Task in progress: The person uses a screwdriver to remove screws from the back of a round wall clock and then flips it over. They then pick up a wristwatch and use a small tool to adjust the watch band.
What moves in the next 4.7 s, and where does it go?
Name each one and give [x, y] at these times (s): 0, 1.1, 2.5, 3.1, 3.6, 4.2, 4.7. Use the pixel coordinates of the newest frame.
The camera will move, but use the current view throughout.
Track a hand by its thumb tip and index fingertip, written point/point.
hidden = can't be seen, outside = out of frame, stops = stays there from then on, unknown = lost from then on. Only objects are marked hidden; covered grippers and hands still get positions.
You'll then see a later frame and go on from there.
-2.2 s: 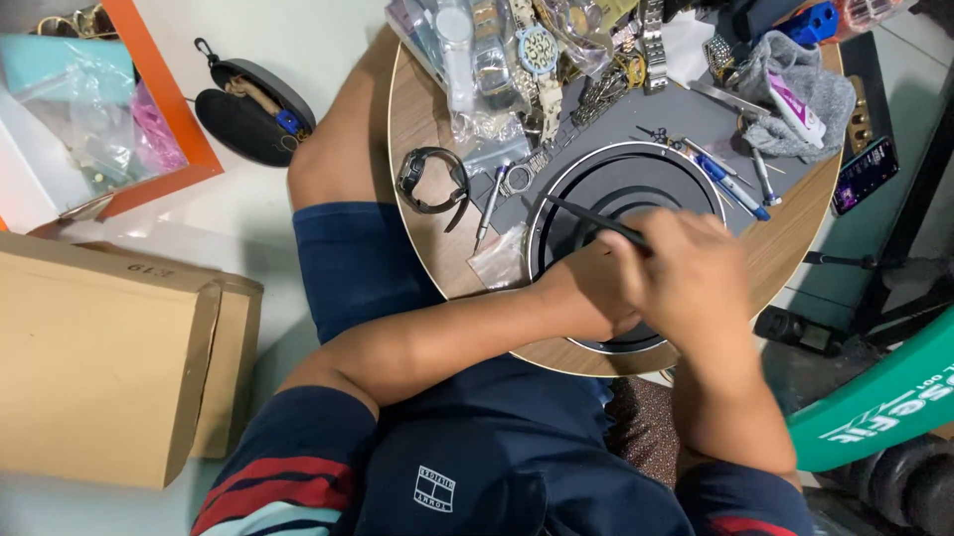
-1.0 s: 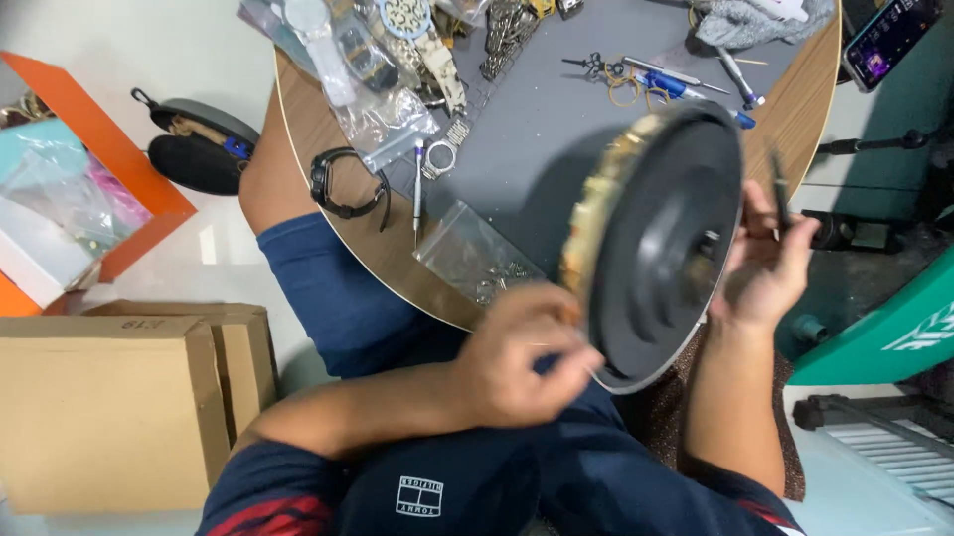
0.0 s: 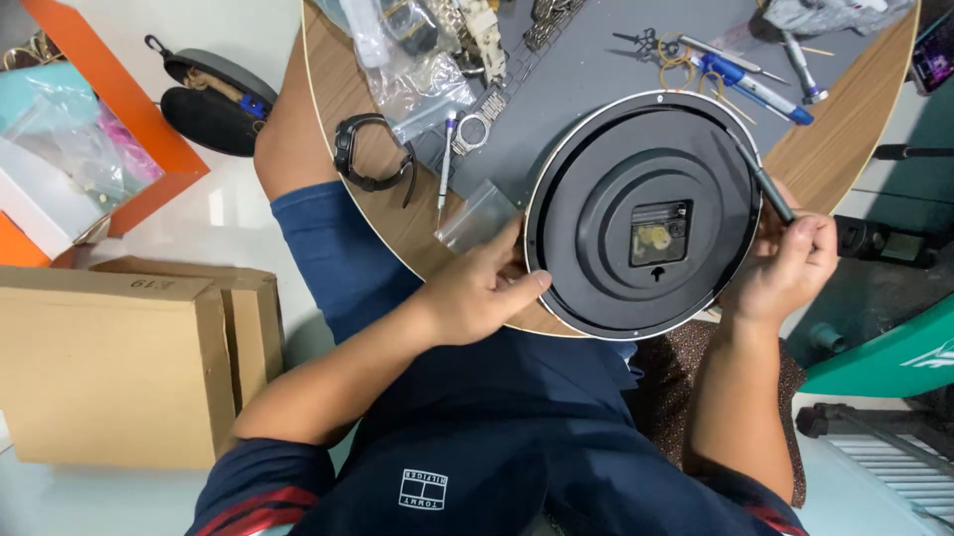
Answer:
dark gray precision screwdriver: [763, 182] [511, 179] [555, 109] [555, 106] [643, 225] [646, 244] [638, 241]
silver watch case with partial metal band: [473, 131] [473, 131] [502, 105] [499, 124] stops
left hand: [546, 278]/[556, 218] [408, 159]/[411, 104] [419, 158]/[412, 131] [415, 172]/[417, 146] [477, 194]/[501, 167] [521, 187]/[549, 179] [505, 180]/[510, 169]
right hand: [807, 220]/[788, 234] [519, 194]/[543, 180] [563, 122]/[589, 118] [566, 122]/[595, 119] [685, 257]/[686, 233] [683, 272]/[677, 248] [674, 268]/[672, 245]

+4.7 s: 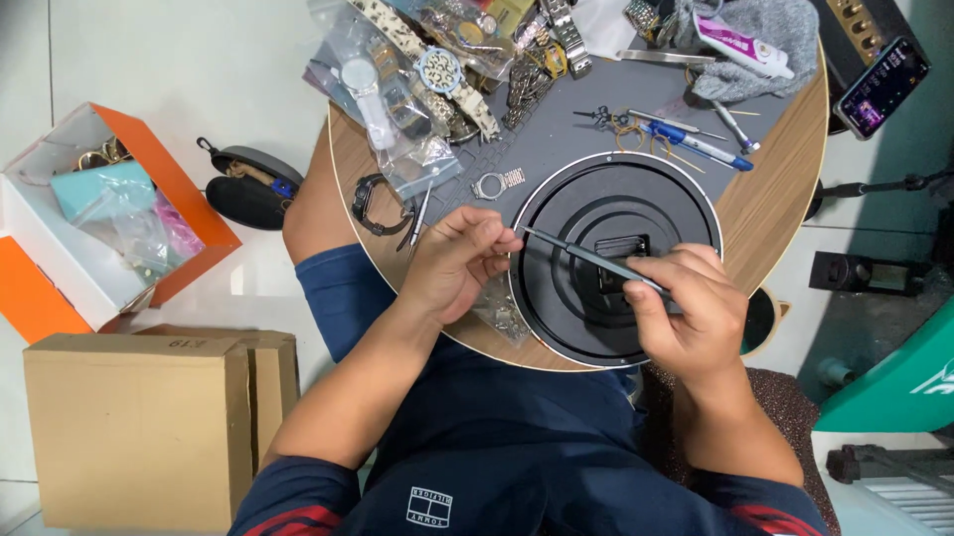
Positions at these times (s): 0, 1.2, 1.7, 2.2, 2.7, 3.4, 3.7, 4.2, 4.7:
dark gray precision screwdriver: [601, 264] [565, 278] [562, 296] [574, 278] [544, 295] [508, 286] [509, 283] [506, 285] [515, 285]
left hand: [492, 226]/[497, 218] [496, 245]/[480, 251] [502, 283]/[475, 281] [497, 331]/[475, 314] [516, 304]/[499, 252] [516, 300]/[505, 248] stops
right hand: [631, 282]/[630, 266] [597, 303]/[592, 283] [591, 307]/[590, 301] [594, 299]/[606, 279] [555, 313]/[576, 296] [515, 308]/[525, 294] [508, 301]/[559, 307] [543, 276]/[549, 303] [501, 297]/[568, 303]

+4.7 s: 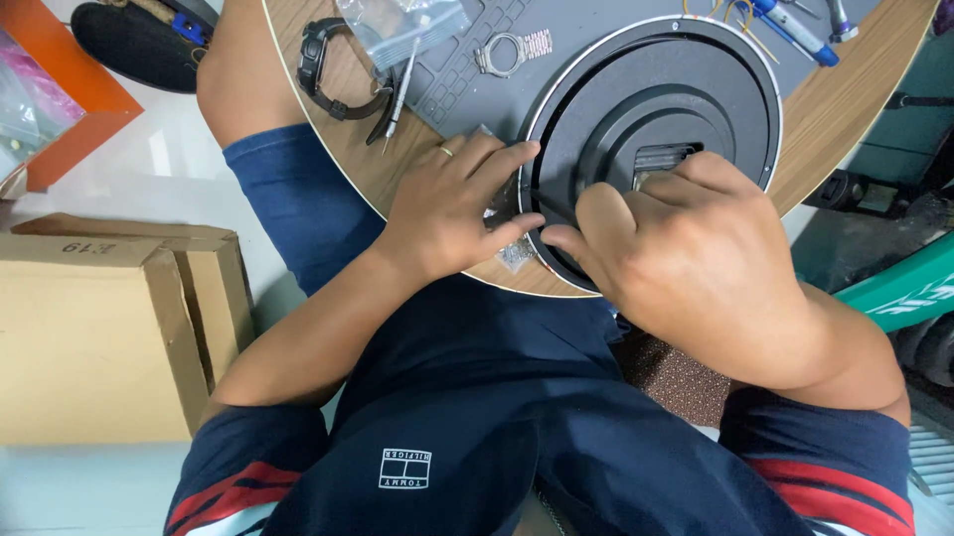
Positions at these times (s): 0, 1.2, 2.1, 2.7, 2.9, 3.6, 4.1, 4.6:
round gold-rimmed wall clock: [651, 153] [655, 154] [667, 155] [663, 160] [663, 162] [667, 162] [668, 163] [680, 157]
dark gray precision screwdriver: [560, 214] [564, 214] [731, 274] [755, 320] [747, 325] [742, 333] [769, 342] [818, 352]
left hand: [540, 221]/[533, 147] [544, 219]/[536, 148] [569, 209]/[557, 144] [562, 230]/[561, 129] [562, 232]/[561, 127] [570, 231]/[562, 129] [569, 233]/[562, 131] [574, 232]/[571, 128]
right hand: [538, 228]/[636, 247] [562, 228]/[635, 246] [732, 307]/[751, 287] [756, 335]/[764, 343] [735, 350]/[758, 346] [719, 348]/[763, 368] [743, 356]/[789, 356] [810, 379]/[820, 348]

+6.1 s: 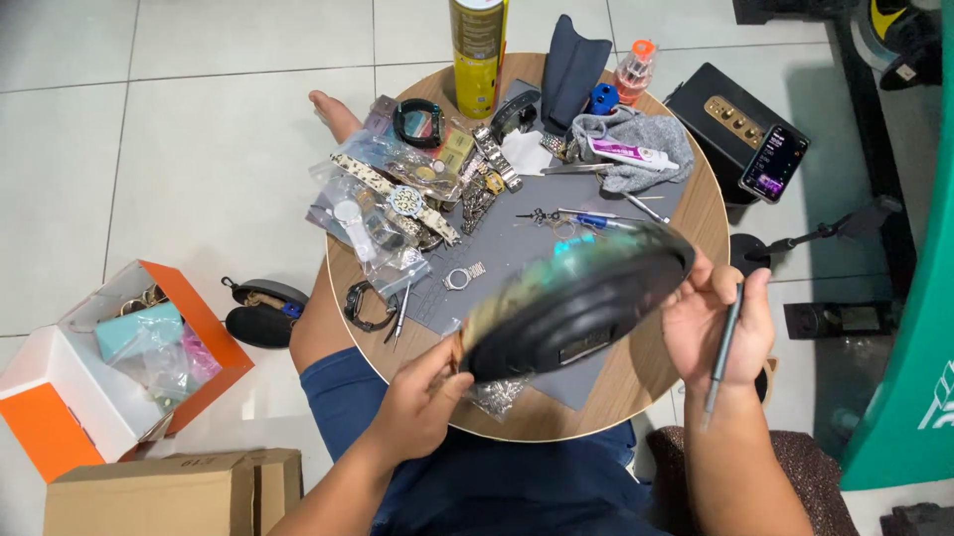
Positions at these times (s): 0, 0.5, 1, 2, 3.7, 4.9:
round gold-rimmed wall clock: [577, 302] [565, 338] [503, 339] [497, 311] outside [117, 516]
dark gray precision screwdriver: [724, 350] [711, 356] [674, 338] [604, 223] stops
left hand: [464, 371]/[480, 350] [422, 369]/[436, 294] [417, 338]/[412, 306] [415, 335]/[405, 302] outside [361, 337]/[346, 315]
right hand: [763, 272]/[725, 307] [771, 279]/[723, 313] [729, 262]/[691, 297] [590, 300]/[595, 262] [564, 274]/[567, 258] [480, 185]/[470, 159]

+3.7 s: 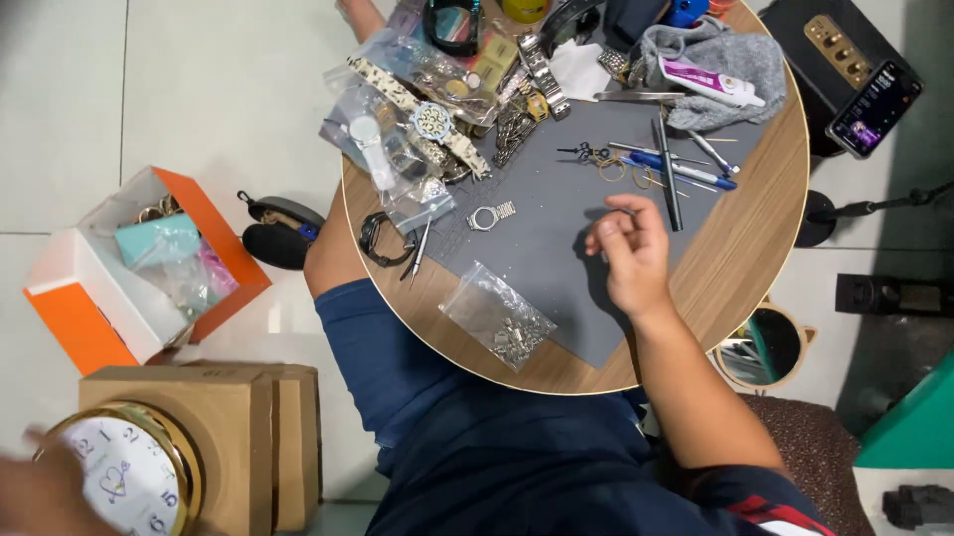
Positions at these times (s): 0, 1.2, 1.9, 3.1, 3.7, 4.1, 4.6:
round gold-rimmed wall clock: [119, 476] [122, 447] stops
black wristwatch with stitched leather strap: [452, 25] [452, 25] [536, 131] [556, 161] [516, 172] [523, 179] [535, 171]
left hand: [30, 429]/outside [375, 266]/[361, 242] [355, 251]/[357, 249] [535, 179]/[540, 150] [498, 160]/[511, 159] [514, 169]/[519, 182] [520, 174]/[546, 154]
right hand: [603, 224]/[609, 205] [519, 108]/[510, 72] [550, 170]/[554, 150] [563, 182]/[566, 139] [593, 183]/[598, 145] [543, 220]/[568, 167] [549, 201]/[570, 146]

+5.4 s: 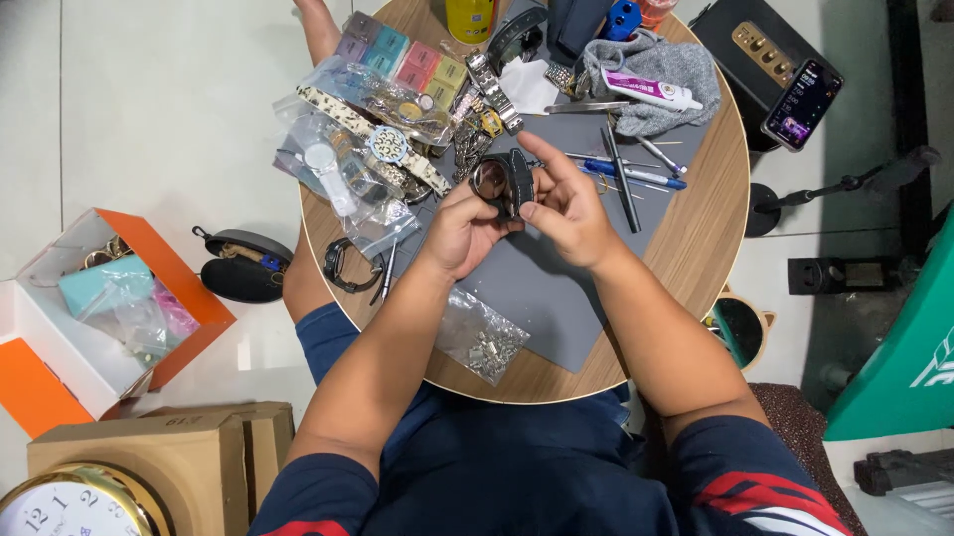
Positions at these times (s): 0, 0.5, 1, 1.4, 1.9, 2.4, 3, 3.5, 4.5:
left hand: [494, 212]/[507, 179] [491, 218]/[508, 180] [492, 217]/[515, 169] [493, 216]/[512, 179] [492, 213]/[515, 165] [491, 203]/[513, 175] [487, 191]/[518, 167] [492, 178]/[492, 176] [517, 202]/[504, 171]
right hand: [522, 209]/[526, 137] [522, 221]/[528, 146] [533, 207]/[540, 135] [537, 203]/[541, 136] [527, 220]/[532, 151] [538, 207]/[535, 143] [551, 192]/[540, 130] [517, 199]/[521, 158] [531, 198]/[519, 165]

